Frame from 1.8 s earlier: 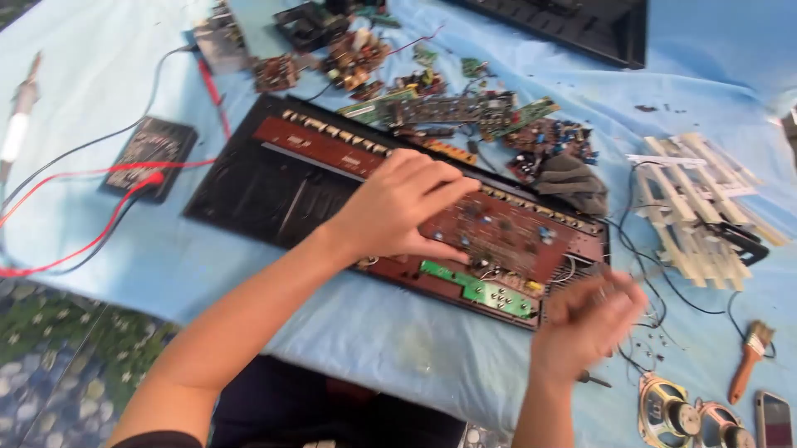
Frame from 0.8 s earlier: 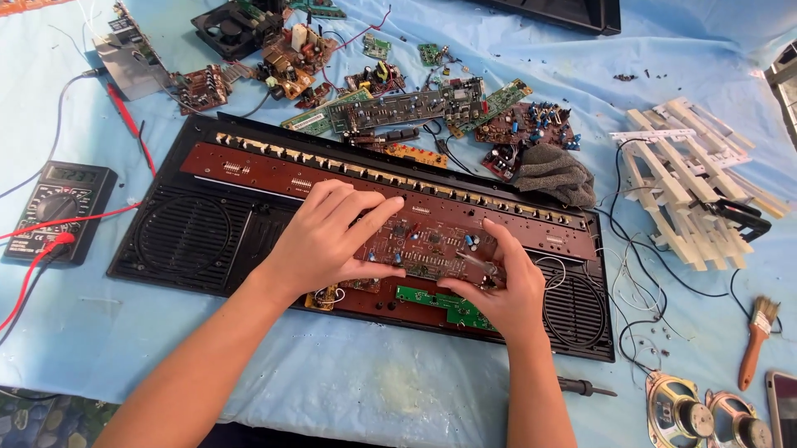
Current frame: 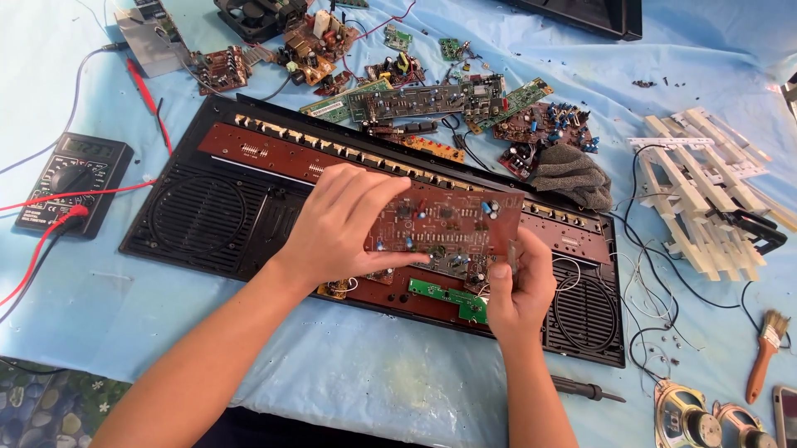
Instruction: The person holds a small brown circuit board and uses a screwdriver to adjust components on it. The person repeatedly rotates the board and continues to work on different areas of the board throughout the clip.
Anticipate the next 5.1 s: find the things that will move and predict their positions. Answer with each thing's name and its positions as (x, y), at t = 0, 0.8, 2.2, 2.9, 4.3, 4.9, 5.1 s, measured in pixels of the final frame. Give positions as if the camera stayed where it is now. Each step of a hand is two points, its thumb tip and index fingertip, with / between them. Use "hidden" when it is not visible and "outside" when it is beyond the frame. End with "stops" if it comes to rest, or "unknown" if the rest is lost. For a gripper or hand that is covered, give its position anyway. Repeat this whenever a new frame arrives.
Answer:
small brown circuit board: (438, 221) (378, 242) (321, 230) (341, 228) (343, 217) (351, 211) (347, 211)
clear-handled screwdriver: (512, 259) (461, 267) (400, 301) (394, 291) (409, 287) (416, 279) (414, 278)
left hand: (434, 260)/(416, 176) (334, 237)/(384, 151) (255, 236)/(346, 211) (294, 246)/(344, 201) (268, 218)/(362, 197) (284, 212)/(371, 192) (281, 209)/(367, 191)
right hand: (502, 263)/(511, 228) (443, 283)/(429, 271) (393, 304)/(396, 291) (388, 299)/(395, 286) (404, 294)/(405, 281) (412, 288)/(411, 275) (408, 287)/(408, 272)

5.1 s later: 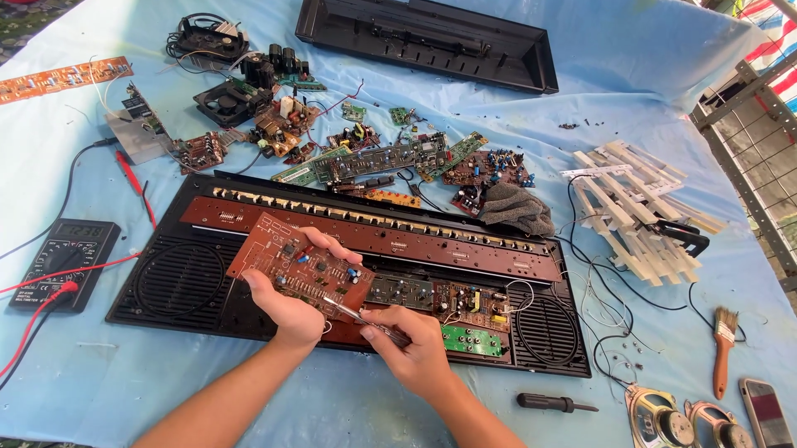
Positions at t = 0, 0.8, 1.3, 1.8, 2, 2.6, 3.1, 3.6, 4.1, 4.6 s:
small brown circuit board: (300, 266) (300, 271) (302, 265) (299, 264) (295, 265) (291, 265) (279, 273) (273, 280) (277, 286) (283, 288)
clear-handled screwdriver: (371, 324) (361, 322) (363, 314) (358, 314) (354, 315) (354, 319) (347, 328) (353, 341) (357, 346) (355, 348)
left hand: (239, 270)/(318, 247) (251, 289)/(306, 245) (264, 268)/(301, 237) (263, 272)/(296, 239) (259, 268)/(295, 237) (247, 273)/(293, 238) (215, 291)/(293, 255) (196, 284)/(287, 261) (205, 281)/(292, 263) (212, 276)/(297, 266)
right hand: (367, 333)/(365, 318) (359, 327)/(362, 313) (366, 320)/(364, 301) (366, 319)/(363, 302) (362, 323)/(357, 304) (358, 331)/(353, 314) (353, 336)/(347, 317) (349, 343)/(344, 330) (354, 352)/(349, 336) (354, 352)/(349, 339)

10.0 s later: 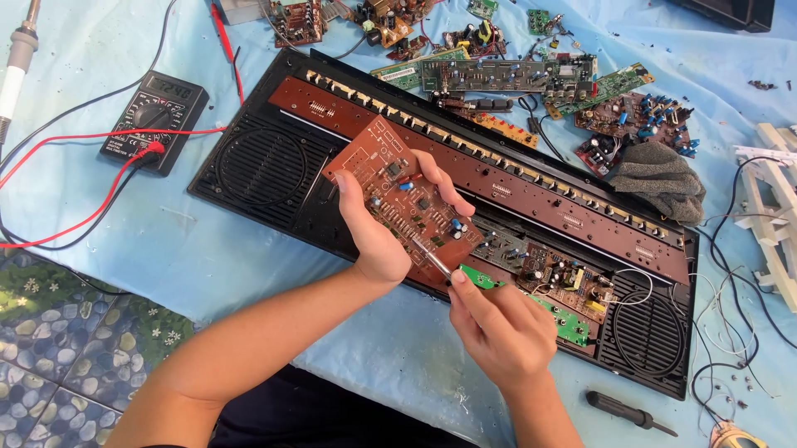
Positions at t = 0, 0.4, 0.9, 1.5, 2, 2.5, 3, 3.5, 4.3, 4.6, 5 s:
left hand: (332, 173)/(427, 180) (316, 179)/(418, 176) (319, 172)/(412, 174) (318, 176)/(422, 184) (324, 169)/(423, 179) (323, 169)/(424, 181) (324, 171)/(423, 181) (324, 173)/(427, 182) (332, 170)/(430, 180) (332, 171)/(427, 181) (324, 174)/(424, 181)
right hand: (465, 283)/(458, 275) (450, 292)/(452, 275) (455, 278)/(449, 270) (455, 286)/(457, 272) (450, 293)/(454, 277) (458, 280)/(452, 274) (451, 293)/(456, 278) (454, 293)/(458, 277) (458, 290)/(464, 276) stops

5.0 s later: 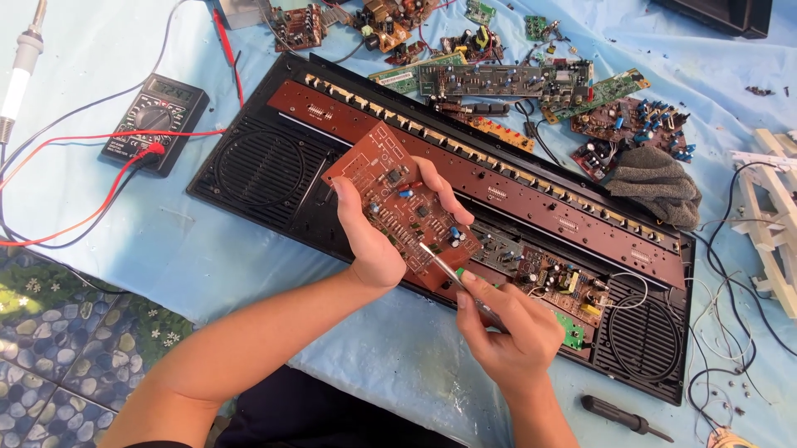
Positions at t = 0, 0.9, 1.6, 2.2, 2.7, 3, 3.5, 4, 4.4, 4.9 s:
small brown circuit board: (401, 205) (405, 207) (407, 207) (444, 231) (462, 236) (458, 242) (462, 250) (462, 250) (462, 256) (459, 258)
clear-handled screwdriver: (470, 291) (463, 294) (555, 311) (598, 318) (559, 316) (559, 329) (546, 333) (538, 337) (533, 352) (533, 345)
left hand: (328, 177)/(428, 185) (333, 179)/(432, 186) (341, 176)/(435, 187) (386, 172)/(480, 210) (413, 179)/(512, 201) (400, 185)/(512, 220) (418, 186)/(508, 242) (416, 187)/(506, 244) (417, 188)/(502, 244) (419, 194)/(500, 250)
right hand: (466, 292)/(470, 277) (463, 295)/(465, 281) (537, 303)/(563, 301) (680, 370)/(638, 271) (588, 318)/(510, 279) (567, 330)/(498, 301) (510, 279)/(486, 309) (503, 276)/(490, 320) (483, 280)/(479, 321) (496, 279)/(483, 321)

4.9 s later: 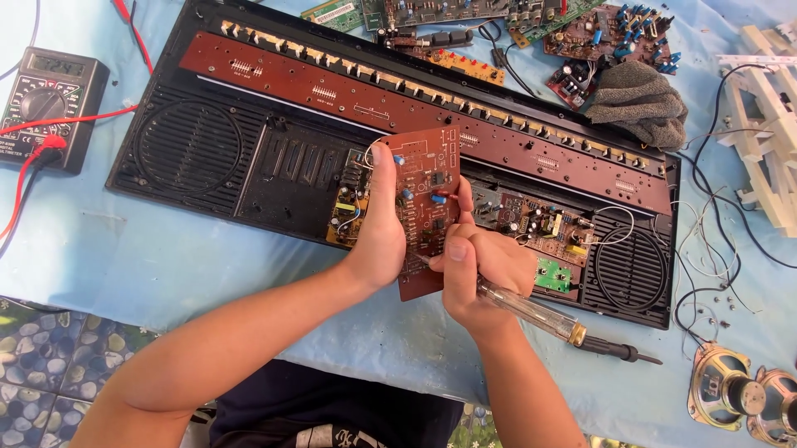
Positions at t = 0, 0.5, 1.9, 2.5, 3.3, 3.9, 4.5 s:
clear-handled screwdriver: (508, 300) (512, 296) (508, 306) (510, 311) (512, 312) (511, 319) (509, 322)
left hand: (366, 144)/(466, 197) (368, 143)/(469, 200) (369, 139)/(474, 199) (359, 138)/(469, 195) (366, 146)/(470, 201) (367, 151)/(474, 201) (371, 156)/(476, 210)
right hand: (462, 234)/(454, 280) (468, 235)/(460, 280) (468, 245)/(453, 280) (469, 246)/(459, 285) (475, 252)/(450, 279) (471, 256)/(442, 278) (478, 263)/(445, 285)

